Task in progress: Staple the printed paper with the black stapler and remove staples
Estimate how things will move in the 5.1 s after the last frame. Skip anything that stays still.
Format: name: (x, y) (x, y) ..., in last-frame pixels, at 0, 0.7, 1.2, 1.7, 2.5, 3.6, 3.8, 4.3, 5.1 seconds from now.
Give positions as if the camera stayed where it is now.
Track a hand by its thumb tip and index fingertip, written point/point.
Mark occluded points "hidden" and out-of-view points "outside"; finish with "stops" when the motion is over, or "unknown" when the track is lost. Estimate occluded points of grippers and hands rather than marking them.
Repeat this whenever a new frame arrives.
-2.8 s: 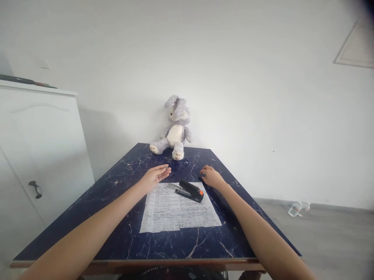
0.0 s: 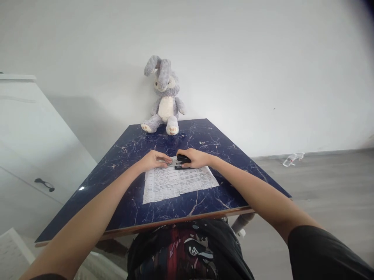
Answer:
left hand: (168, 166)/(171, 160) (169, 166)/(172, 162) (175, 165)/(175, 162) (162, 154)/(164, 154) (165, 159)/(168, 159) (143, 148)/(144, 149) (155, 154)/(158, 155) (161, 170)/(168, 161) (162, 161)/(164, 160)
right hand: (182, 167)/(179, 160) (183, 168)/(178, 161) (179, 169)/(176, 163) (184, 147)/(181, 151) (183, 150)/(193, 141) (169, 155)/(175, 146) (170, 154)/(178, 145) (183, 148)/(189, 141) (177, 166)/(176, 161)

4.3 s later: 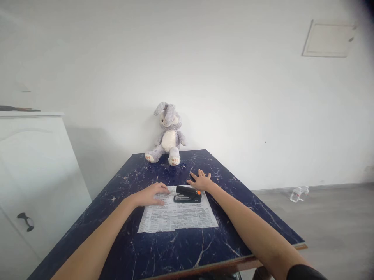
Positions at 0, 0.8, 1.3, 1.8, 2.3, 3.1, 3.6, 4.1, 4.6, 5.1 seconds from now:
black stapler with orange button: (188, 194) (186, 194) (174, 196) (209, 191) (180, 198) (180, 198) (180, 198) (180, 198) (171, 202) (174, 195)
printed paper: (177, 209) (176, 211) (173, 209) (208, 200) (181, 209) stops
left hand: (165, 204)/(171, 194) (167, 193)/(168, 193) (159, 182)/(162, 184) (159, 180)/(163, 182) (149, 177)/(153, 177) (140, 177)/(144, 175) (148, 178)/(152, 178) (147, 178)/(153, 178) (159, 184)/(163, 184) (159, 184)/(163, 185)
right hand: (187, 180)/(191, 172) (181, 200)/(181, 194) (168, 200)/(169, 194) (202, 186)/(204, 188) (196, 181)/(198, 174) (181, 186)/(180, 179) (181, 188)/(177, 179) (173, 192)/(171, 184) (169, 193)/(168, 188) (178, 194)/(176, 188)

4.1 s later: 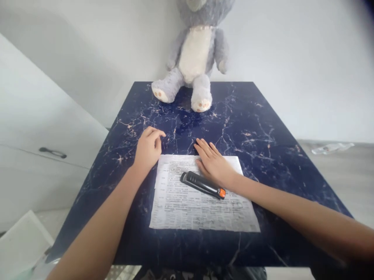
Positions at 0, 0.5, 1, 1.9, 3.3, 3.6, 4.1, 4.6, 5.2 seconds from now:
black stapler with orange button: (203, 185) (196, 183) (203, 175) (256, 166) (247, 176) (241, 175) (236, 175) (249, 178) (256, 171)
printed paper: (202, 192) (202, 192) (202, 192) (190, 194) (193, 196) stops
left hand: (157, 137)/(166, 137) (176, 146)/(181, 145) (175, 147)/(181, 146) (201, 164)/(199, 161) (227, 209)/(240, 190) (230, 208)/(243, 187) (236, 209)/(242, 189) (233, 210)/(239, 191) (227, 194)/(234, 175)
right hand: (197, 161)/(193, 147) (197, 181)/(192, 164) (212, 183)/(208, 170) (254, 174)/(251, 171) (243, 166)/(250, 177) (239, 165)/(249, 177) (236, 166)/(237, 175) (227, 170)/(229, 171) (248, 182)/(249, 172)

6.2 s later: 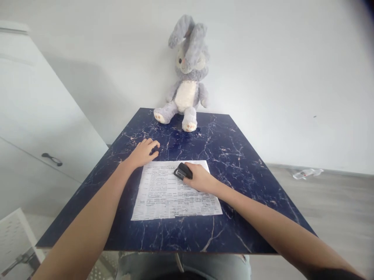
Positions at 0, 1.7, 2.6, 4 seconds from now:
black stapler with orange button: (185, 172) (205, 180) (205, 180) (200, 176)
left hand: (156, 152)/(157, 150) (147, 140)/(151, 139) (147, 147)/(147, 145) (171, 149)/(174, 151)
right hand: (186, 179)/(186, 176) (228, 162)/(220, 163) (205, 161)/(202, 163) (203, 182)/(201, 178)

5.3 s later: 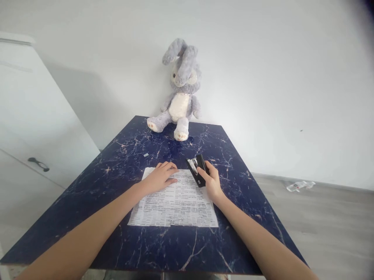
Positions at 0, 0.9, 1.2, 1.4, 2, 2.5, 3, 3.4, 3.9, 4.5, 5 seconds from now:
black stapler with orange button: (198, 170) (182, 185) (183, 188) (183, 187) (187, 173) (194, 168) (187, 181) stops
left hand: (178, 179)/(181, 172) (166, 171)/(176, 171) (170, 162)/(174, 166) (162, 152)/(172, 163) (159, 150)/(174, 159) (158, 153)/(161, 153) (177, 175)/(180, 173) (180, 183)/(177, 180) (146, 156)/(148, 156) (164, 161)/(169, 163) (170, 168)/(175, 162)
right hand: (198, 167)/(202, 171) (181, 191)/(179, 184) (194, 197)/(181, 182) (195, 198)/(182, 182) (197, 179)/(181, 170) (192, 175)/(193, 173) (186, 185)/(182, 174) (191, 179)/(186, 180) (217, 159)/(218, 156) (179, 192)/(178, 173) (183, 188)/(180, 175)

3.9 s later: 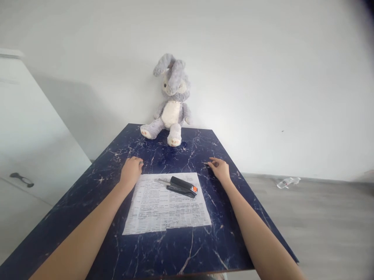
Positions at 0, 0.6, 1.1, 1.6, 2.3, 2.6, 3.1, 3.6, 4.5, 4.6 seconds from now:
black stapler with orange button: (182, 187) (179, 185) (180, 185) (180, 185) (182, 183) (179, 186) (174, 188) (204, 193) (173, 193) (173, 193)
printed paper: (167, 202) (167, 202) (167, 202) (167, 202) (167, 202) (167, 202) (167, 202) (192, 204) (160, 212) (160, 212)
left hand: (141, 163)/(143, 163) (159, 167)/(164, 169) (165, 174)/(170, 168) (169, 185)/(172, 184) (162, 183)/(165, 179) (174, 184)/(176, 179) (155, 160)/(155, 162) (151, 157)/(152, 159) (146, 156)/(147, 160) (145, 158)/(146, 162)
right hand: (210, 162)/(210, 159) (175, 196)/(173, 178) (178, 192)/(175, 180) (179, 192)/(175, 181) (183, 187)/(180, 180) (181, 189)/(179, 182) (176, 192)/(173, 184) (209, 195)/(203, 184) (180, 167)/(181, 161) (183, 166)/(183, 161)

